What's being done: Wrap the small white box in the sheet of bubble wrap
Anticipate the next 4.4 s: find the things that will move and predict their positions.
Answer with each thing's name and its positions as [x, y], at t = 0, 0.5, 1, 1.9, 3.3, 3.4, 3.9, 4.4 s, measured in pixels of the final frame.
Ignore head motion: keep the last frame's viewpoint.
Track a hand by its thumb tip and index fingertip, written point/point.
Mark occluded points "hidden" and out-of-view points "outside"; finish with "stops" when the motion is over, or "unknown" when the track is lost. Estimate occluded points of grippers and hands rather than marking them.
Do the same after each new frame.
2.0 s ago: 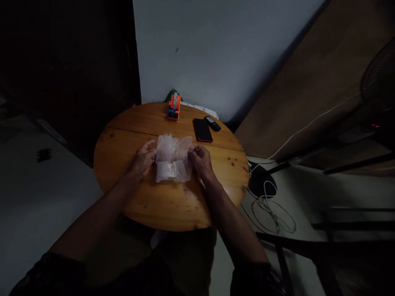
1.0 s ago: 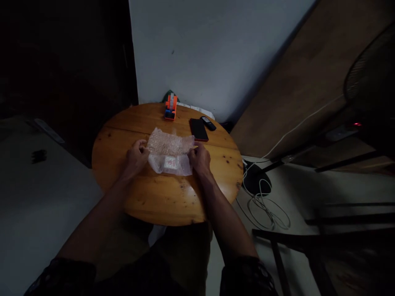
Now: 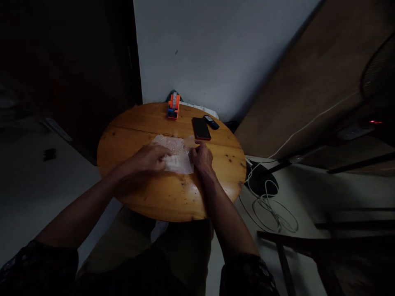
small white box with red print: [172, 161] [173, 163] [214, 157] stops
sheet of bubble wrap: [174, 155] [172, 165] [168, 166] [169, 164] [165, 160] [166, 159] [170, 164] [170, 162]
left hand: [162, 165]/[173, 160] [166, 170]/[173, 167] [153, 152]/[156, 141] [169, 164]/[170, 139] [176, 179]/[183, 170] [176, 180]/[183, 169] [166, 169]/[172, 152] [165, 168]/[168, 149]
right hand: [194, 149]/[195, 142] [194, 149]/[194, 142] [194, 148]/[193, 141] [194, 146]/[193, 139] [159, 156]/[160, 152] [167, 153]/[169, 150] [182, 159]/[182, 150] [183, 158]/[184, 150]

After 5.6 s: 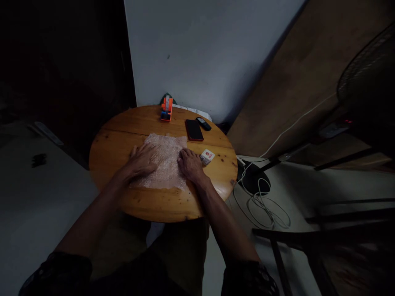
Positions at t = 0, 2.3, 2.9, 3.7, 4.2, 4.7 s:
small white box with red print: [207, 157] [175, 154] [166, 161] stops
left hand: [155, 164]/[158, 148] [161, 178]/[168, 163] [156, 177]/[158, 154] [156, 178]/[158, 155] [150, 184]/[157, 164] [151, 178]/[155, 180]
right hand: [179, 158]/[179, 152] [174, 156]/[175, 153] [167, 169]/[168, 152] [168, 168]/[167, 153] [166, 169]/[167, 152] [172, 160]/[170, 152]

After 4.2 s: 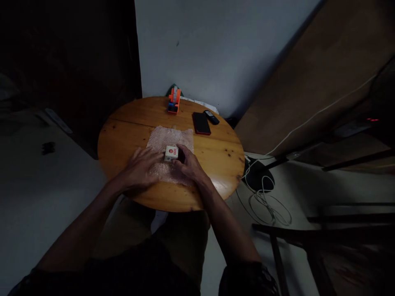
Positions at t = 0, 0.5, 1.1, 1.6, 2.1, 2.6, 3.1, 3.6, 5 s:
small white box with red print: [172, 154] [173, 152] [173, 152] [173, 152] [173, 152] [173, 152] hidden hidden [180, 155]
sheet of bubble wrap: [170, 155] [170, 154] [174, 146] [174, 146] [175, 147] [173, 144] [169, 145] [167, 144] [178, 147]
left hand: [157, 175]/[164, 157] [158, 170]/[163, 172] [169, 153]/[166, 148] [170, 147]/[168, 150] [169, 148]/[168, 146] [170, 148]/[171, 144] [154, 147]/[156, 140] [154, 152]/[152, 151] [173, 154]/[170, 152]
right hand: [173, 161]/[174, 145] [180, 153]/[179, 145] [180, 151]/[182, 152] [179, 151]/[183, 153] [184, 148]/[187, 150] [173, 155]/[169, 157] [168, 159]/[166, 154] [168, 158]/[166, 154] [189, 156]/[188, 155]

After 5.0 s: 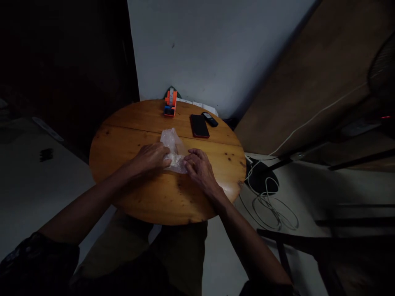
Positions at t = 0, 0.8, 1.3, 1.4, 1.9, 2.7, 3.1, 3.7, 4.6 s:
small white box with red print: [175, 161] [168, 159] [170, 159] [169, 159] [168, 159] stops
left hand: [168, 160]/[166, 158] [171, 160]/[171, 159] [171, 160]/[170, 160] [171, 160]/[170, 160] [172, 161]/[172, 160] [167, 159]/[169, 145] [167, 160]/[172, 153] stops
right hand: [186, 161]/[184, 160] [175, 154]/[181, 146] [178, 161]/[180, 151] [177, 160]/[179, 150] [173, 152]/[176, 146] [176, 162]/[175, 142] [177, 158]/[173, 142] [171, 143]/[176, 140] [170, 139]/[175, 141]

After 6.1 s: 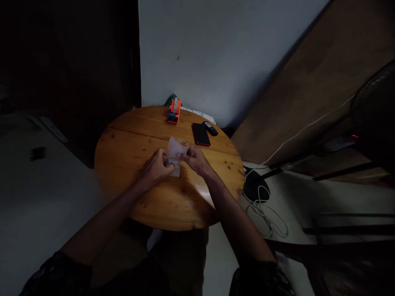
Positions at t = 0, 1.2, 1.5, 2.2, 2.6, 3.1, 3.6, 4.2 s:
sheet of bubble wrap: [175, 157] [170, 170] [174, 167] [173, 164] [172, 165] [172, 167] stops
left hand: [171, 165]/[168, 155] [167, 175]/[167, 166] unknown
right hand: [176, 154]/[179, 154] [177, 176]/[171, 169] [177, 168]/[177, 166] [176, 159]/[177, 158] [175, 159]/[177, 161] [173, 162]/[173, 164] [171, 153]/[175, 156] [176, 162]/[169, 165]

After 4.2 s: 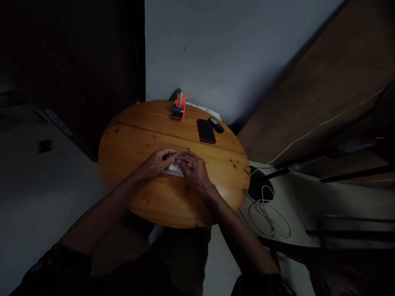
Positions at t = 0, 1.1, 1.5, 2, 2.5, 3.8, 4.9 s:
left hand: [176, 160]/[177, 153] [176, 164]/[177, 154] [174, 165]/[177, 153] [169, 158]/[170, 148] [171, 157]/[170, 153] [173, 162]/[172, 160] [174, 165]/[172, 160]
right hand: [180, 160]/[173, 162] [177, 170]/[174, 170] [176, 173]/[170, 172] [195, 158]/[194, 159] [189, 151]/[191, 157] [175, 166]/[174, 171] [176, 170]/[174, 174]

